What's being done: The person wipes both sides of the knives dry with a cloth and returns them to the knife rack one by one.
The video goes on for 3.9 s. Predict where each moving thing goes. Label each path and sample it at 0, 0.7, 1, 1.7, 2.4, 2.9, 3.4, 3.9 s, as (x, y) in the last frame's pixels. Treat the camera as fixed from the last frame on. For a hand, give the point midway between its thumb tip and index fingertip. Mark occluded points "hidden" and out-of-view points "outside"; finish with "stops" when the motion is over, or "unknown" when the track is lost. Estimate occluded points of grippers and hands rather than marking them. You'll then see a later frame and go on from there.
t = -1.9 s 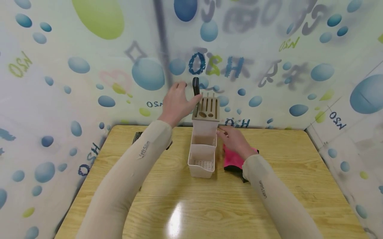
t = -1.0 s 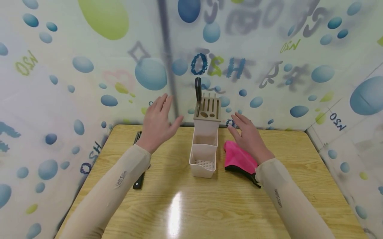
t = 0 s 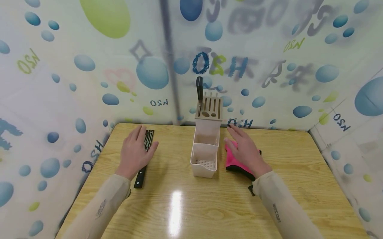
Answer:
black cleaver with striped blade: (148, 144) (148, 144) (148, 144) (148, 144) (142, 148) (143, 147) (149, 145) (156, 139)
pink cloth with black edging: (238, 161) (238, 161) (238, 161) (238, 161) (241, 156) (240, 154) (239, 153) (241, 149)
left hand: (147, 135) (141, 151) (141, 155) (140, 164) (140, 166) (139, 166) (140, 162) (146, 160)
right hand: (224, 134) (225, 143) (229, 146) (234, 153) (234, 157) (238, 161) (241, 154) (243, 149)

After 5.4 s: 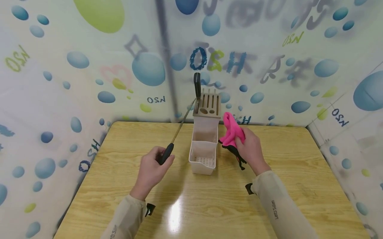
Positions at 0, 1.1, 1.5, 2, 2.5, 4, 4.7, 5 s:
black cleaver with striped blade: (180, 127) (204, 120) (205, 117) (206, 120) (206, 120) (205, 122) stops
pink cloth with black edging: (233, 133) (232, 122) (230, 120) (225, 120) (224, 119) (223, 114) (228, 106) (226, 110)
left hand: (168, 155) (190, 148) (192, 145) (193, 146) (195, 145) (194, 147) stops
right hand: (234, 132) (234, 120) (233, 117) (226, 116) (224, 117) (218, 118) (222, 110) (218, 114)

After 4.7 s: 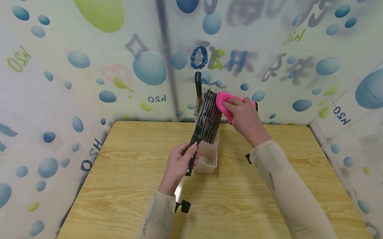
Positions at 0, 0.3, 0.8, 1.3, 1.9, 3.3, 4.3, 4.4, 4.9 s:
pink cloth with black edging: (229, 105) (227, 109) (227, 108) (225, 104) (225, 100) (214, 110) (210, 116) stops
left hand: (195, 148) (194, 148) (195, 148) (195, 148) (195, 150) (193, 145) (189, 143) stops
right hand: (223, 109) (219, 113) (220, 112) (217, 108) (218, 102) (207, 116) (204, 123) stops

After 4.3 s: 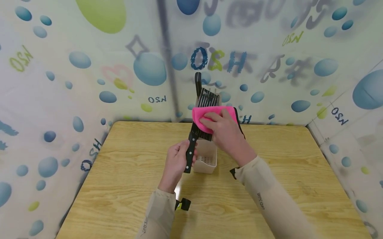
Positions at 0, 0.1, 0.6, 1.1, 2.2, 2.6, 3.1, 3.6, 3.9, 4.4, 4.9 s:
pink cloth with black edging: (210, 116) (210, 117) (210, 117) (207, 125) (210, 123) (213, 125) (212, 124) (219, 124) (219, 125) (221, 122) (224, 114)
right hand: (204, 123) (204, 124) (205, 122) (200, 132) (204, 132) (207, 133) (206, 133) (213, 130) (212, 132) (215, 127) (220, 116)

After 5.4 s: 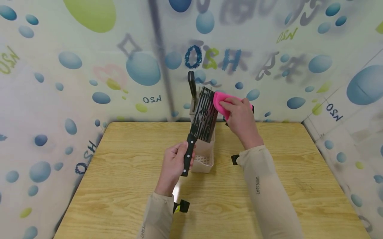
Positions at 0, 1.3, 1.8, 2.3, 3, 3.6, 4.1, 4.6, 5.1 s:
pink cloth with black edging: (226, 104) (216, 115) (213, 118) (207, 124) (208, 123) (210, 131) (210, 130) (210, 130) (210, 136)
left hand: (188, 145) (187, 143) (186, 142) (185, 141) (187, 140) (186, 140) (187, 138) stops
right hand: (220, 106) (207, 121) (205, 125) (199, 131) (200, 131) (202, 140) (204, 139) (203, 139) (198, 150)

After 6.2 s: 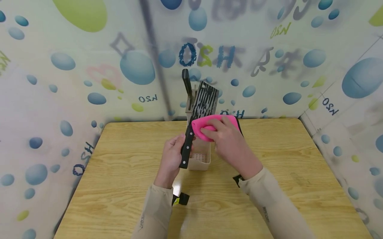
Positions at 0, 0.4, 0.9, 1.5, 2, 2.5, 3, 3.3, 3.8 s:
pink cloth with black edging: (211, 125) (214, 120) (205, 121) (205, 122) (208, 116) (204, 123) (208, 116) (213, 110) (215, 109)
left hand: (186, 136) (187, 137) (185, 137) (185, 138) (187, 140) (186, 138) (187, 141) stops
right hand: (205, 132) (208, 125) (200, 127) (198, 128) (205, 119) (199, 129) (206, 119) (210, 112) (214, 109)

